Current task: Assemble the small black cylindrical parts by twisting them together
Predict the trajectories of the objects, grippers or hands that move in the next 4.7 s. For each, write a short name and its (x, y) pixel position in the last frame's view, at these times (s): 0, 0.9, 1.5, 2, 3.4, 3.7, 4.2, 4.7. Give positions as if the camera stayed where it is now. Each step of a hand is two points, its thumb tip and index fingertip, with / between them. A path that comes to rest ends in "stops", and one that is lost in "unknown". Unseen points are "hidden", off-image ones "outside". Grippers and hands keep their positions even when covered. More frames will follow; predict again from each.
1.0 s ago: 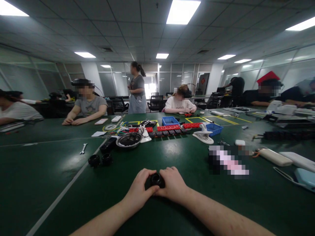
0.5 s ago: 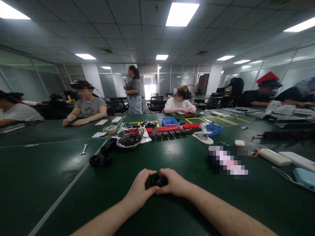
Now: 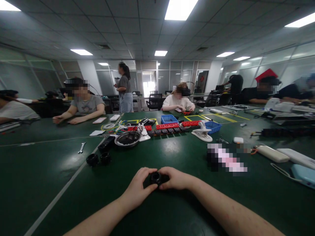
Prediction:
right hand: (161, 190)/(158, 183) (157, 192)/(159, 180) (161, 190)/(157, 181) (154, 192)/(156, 176) (153, 188)/(159, 180) (158, 190)/(156, 178) (152, 191)/(160, 181) (157, 190)/(160, 181)

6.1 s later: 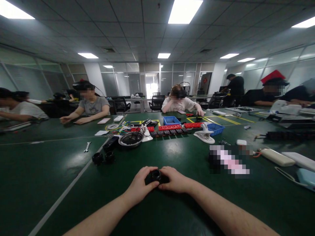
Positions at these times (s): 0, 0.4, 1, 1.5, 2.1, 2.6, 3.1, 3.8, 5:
black cylindrical threaded body: (156, 176) (156, 175) (156, 177) (156, 175) (156, 176) (156, 176) (157, 176) (155, 173) (115, 175)
black ring nut: (157, 180) (157, 179) (157, 180) (157, 179) (157, 179) (158, 179) (158, 180) (157, 178) (163, 171)
left hand: (157, 182)/(158, 169) (158, 184)/(157, 172) (158, 184)/(158, 171) (156, 181)/(158, 169) (157, 183)/(158, 170) (158, 183)/(159, 171) (157, 182)/(159, 168) (156, 178)/(156, 167) (122, 178)/(117, 172)
right hand: (160, 189)/(158, 179) (155, 189)/(162, 180) (159, 189)/(161, 181) (157, 189)/(155, 171) (154, 190)/(162, 178) (159, 190)/(161, 180) (158, 190)/(157, 175) (157, 187)/(155, 169) (162, 176)/(162, 162)

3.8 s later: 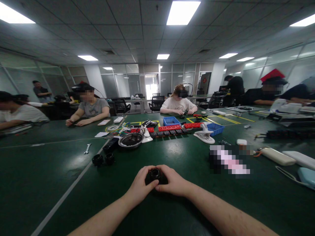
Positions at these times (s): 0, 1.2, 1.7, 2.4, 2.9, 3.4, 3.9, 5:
black cylindrical threaded body: (155, 174) (115, 177) (91, 171) stops
black ring nut: (157, 179) (163, 172) (162, 174) (142, 175) (89, 163) (81, 164) (88, 168) (89, 169)
left hand: (156, 179)/(156, 168) (122, 179)/(117, 173) (99, 172)/(90, 170) (147, 182)/(144, 169) (99, 161)/(90, 156) (90, 163)/(80, 159) (95, 165)/(86, 165) unknown
right hand: (157, 188)/(155, 170) (161, 177)/(161, 163) (162, 180)/(160, 167) (161, 177)/(159, 167) (160, 178)/(158, 173) (159, 179)/(157, 174) (159, 180)/(157, 177) (228, 138)/(233, 139)

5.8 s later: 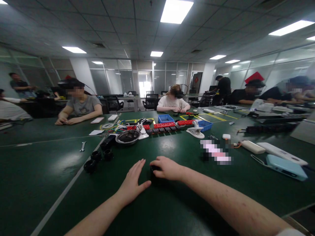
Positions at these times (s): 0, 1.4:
left hand: (150, 181)/(145, 160) (160, 179)/(159, 169)
right hand: (153, 172)/(149, 164) (163, 181)/(160, 175)

